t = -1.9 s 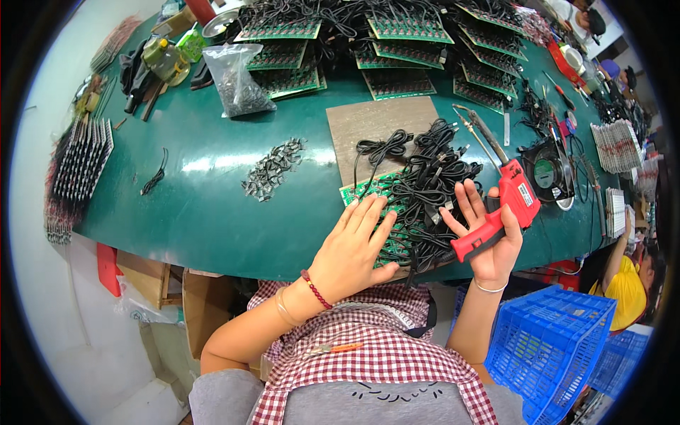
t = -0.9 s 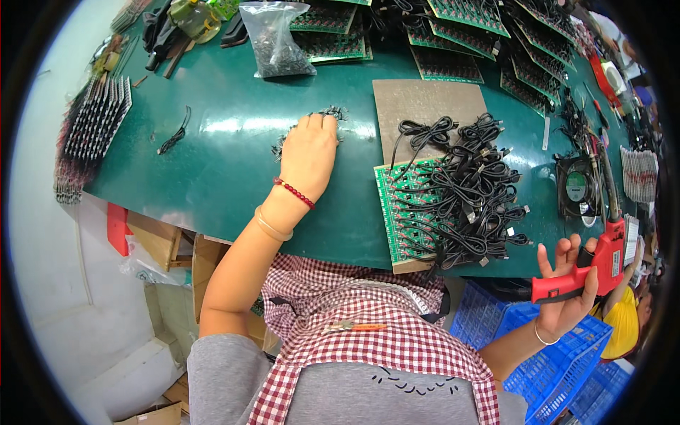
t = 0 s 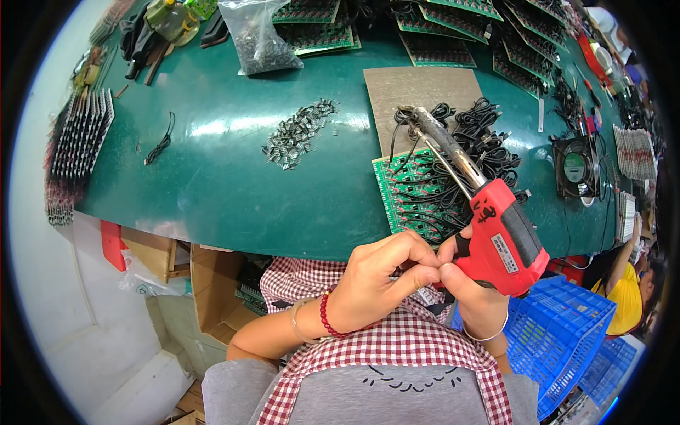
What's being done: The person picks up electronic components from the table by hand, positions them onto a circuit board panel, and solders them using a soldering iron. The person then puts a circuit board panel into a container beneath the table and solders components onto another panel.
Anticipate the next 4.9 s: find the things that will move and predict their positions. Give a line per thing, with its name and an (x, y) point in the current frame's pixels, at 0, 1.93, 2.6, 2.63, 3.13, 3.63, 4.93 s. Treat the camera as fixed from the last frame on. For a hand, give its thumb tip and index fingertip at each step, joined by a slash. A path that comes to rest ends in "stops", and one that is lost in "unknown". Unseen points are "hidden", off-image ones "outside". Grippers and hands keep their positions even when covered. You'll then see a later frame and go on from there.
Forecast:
red soldering gun: (499, 234) (483, 227) (483, 225) (483, 225) (483, 223) (485, 230) (486, 232)
small black electronic component: (439, 270) hidden (376, 172) (376, 172) hidden hidden (376, 172)
right hand: (441, 271)/(463, 226) (465, 252)/(462, 242) (464, 251)/(462, 244) (463, 251)/(462, 244) (464, 249)/(463, 238) (463, 254)/(461, 246) (464, 257)/(462, 251)

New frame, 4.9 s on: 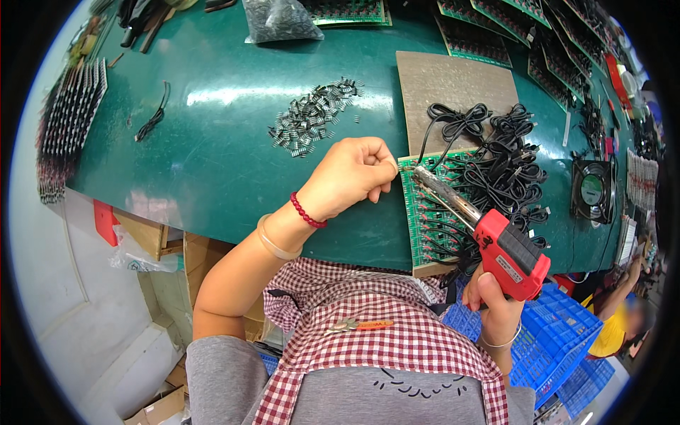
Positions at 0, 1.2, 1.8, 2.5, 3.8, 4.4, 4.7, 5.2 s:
red soldering gun: (507, 250) (619, 315) (601, 273) (615, 307) (513, 270) (519, 261) (505, 258) (497, 259)
small black electronic component: hidden hidden hidden hidden (454, 288) (399, 181) stops
left hand: (394, 169)/(392, 174) (335, 126)/(329, 113) (321, 117)/(316, 117) (328, 125)/(328, 119) (446, 290)/(446, 287) (395, 181)/(391, 186) stops
right hand: (482, 274)/(478, 264) (610, 314)/(611, 292) (599, 258)/(592, 260) (609, 300)/(610, 283) (456, 291)/(478, 257) (493, 286)/(496, 258) (478, 279)/(481, 260) (469, 282)/(475, 269)

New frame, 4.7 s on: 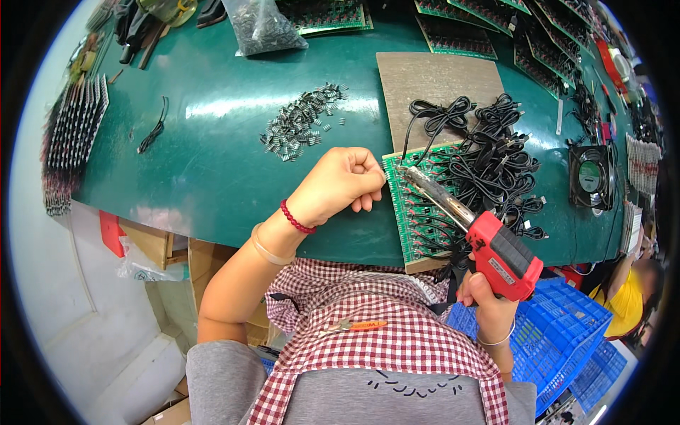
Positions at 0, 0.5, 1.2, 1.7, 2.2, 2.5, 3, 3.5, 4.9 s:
red soldering gun: (499, 251) (492, 252) (492, 254) (497, 258) (493, 260) (492, 264) (494, 262) (494, 262) (489, 265)
right hand: (472, 274)/(475, 254) (464, 278)/(470, 264) (468, 276)/(469, 273) (472, 279)/(475, 268) (467, 280)/(467, 286) (467, 282)/(466, 294) (464, 285)/(468, 268) (465, 285)/(470, 269) (459, 284)/(458, 288)

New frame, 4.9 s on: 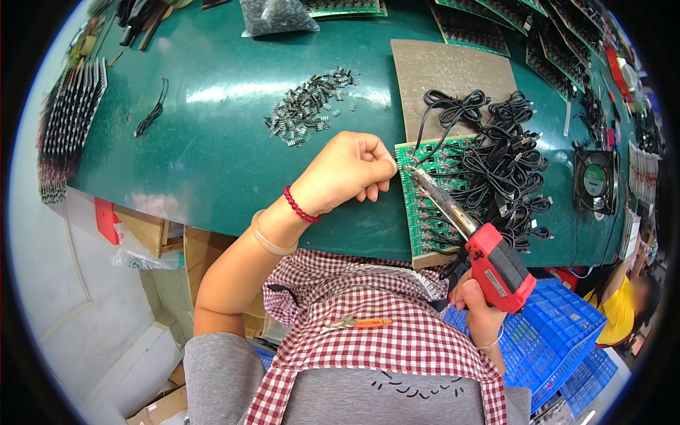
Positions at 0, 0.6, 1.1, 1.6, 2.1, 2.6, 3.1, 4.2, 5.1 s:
red soldering gun: (496, 262) (494, 267) (493, 271) (491, 273) (497, 267) (505, 257) (557, 248) (611, 314) (486, 262)
right hand: (466, 281)/(464, 285) (462, 285)/(461, 286) (458, 287)/(464, 268) (460, 288)/(459, 275) (469, 284)/(467, 266) (483, 277)/(475, 261) (557, 265)/(539, 263) (604, 299)/(608, 288) (440, 282)/(450, 269)

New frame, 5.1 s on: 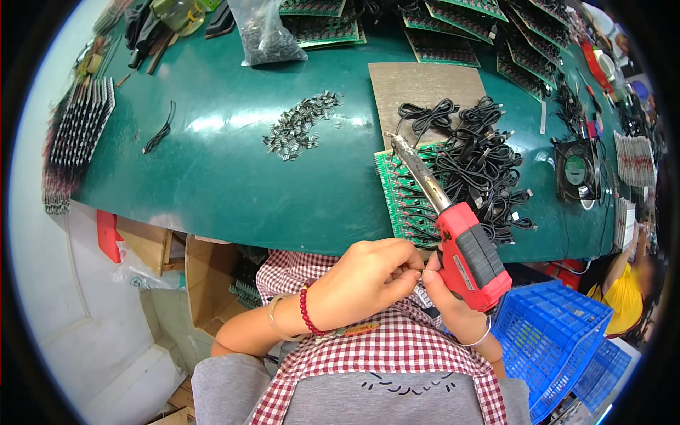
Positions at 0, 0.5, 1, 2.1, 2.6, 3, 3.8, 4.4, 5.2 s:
red soldering gun: (467, 251) (485, 262) (475, 266) (471, 272) (472, 271) (474, 268) (473, 275) (489, 273) (479, 258)
small black electronic component: (422, 272) (380, 187) (382, 186) (383, 183) (383, 183) (382, 183) (383, 183) hidden hidden
left hand: (415, 271)/(414, 266) (377, 186)/(374, 191) stops
right hand: (426, 274)/(433, 260) (459, 287)/(458, 259) (445, 287)/(445, 278) (438, 293)/(442, 282) (440, 290)/(443, 284) (442, 289)/(447, 266) (437, 296)/(438, 293) (460, 291)/(461, 264) (426, 283)/(441, 253)

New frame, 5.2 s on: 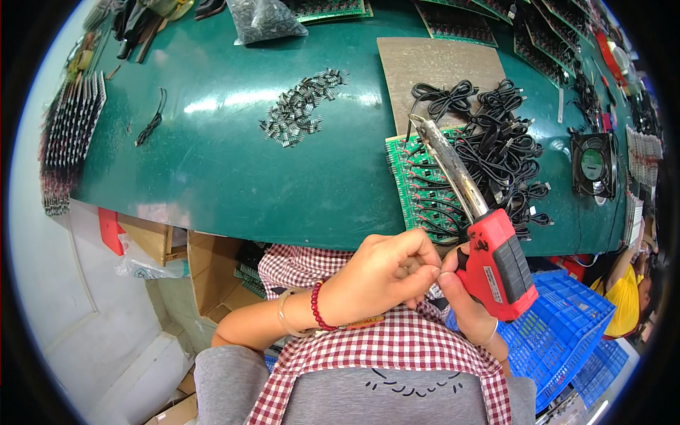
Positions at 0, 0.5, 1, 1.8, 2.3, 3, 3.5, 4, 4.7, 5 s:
red soldering gun: (496, 258) (508, 260) (490, 272) (487, 273) (487, 272) (486, 276) (492, 278) (505, 279) (505, 263) (511, 263)
small black electronic component: (440, 271) (413, 229) (394, 184) (395, 182) (396, 181) (396, 182) (396, 183) hidden hidden hidden
left hand: (433, 273)/(430, 271) (407, 230)/(406, 229) (389, 183)/(387, 187) (390, 183)/(387, 186) (390, 182)/(387, 186) (392, 183)/(386, 186) (392, 182)/(388, 185) (318, 119)/(308, 117) (437, 276)/(437, 267) (434, 285)/(433, 276)
right hand: (439, 283)/(456, 252) (458, 279)/(468, 245) (459, 295)/(461, 266) (452, 293)/(452, 294) (453, 290)/(458, 272) (454, 293)/(453, 298) (459, 296)/(460, 278) (476, 295)/(475, 267) (446, 292)/(467, 249) (443, 285)/(467, 248)

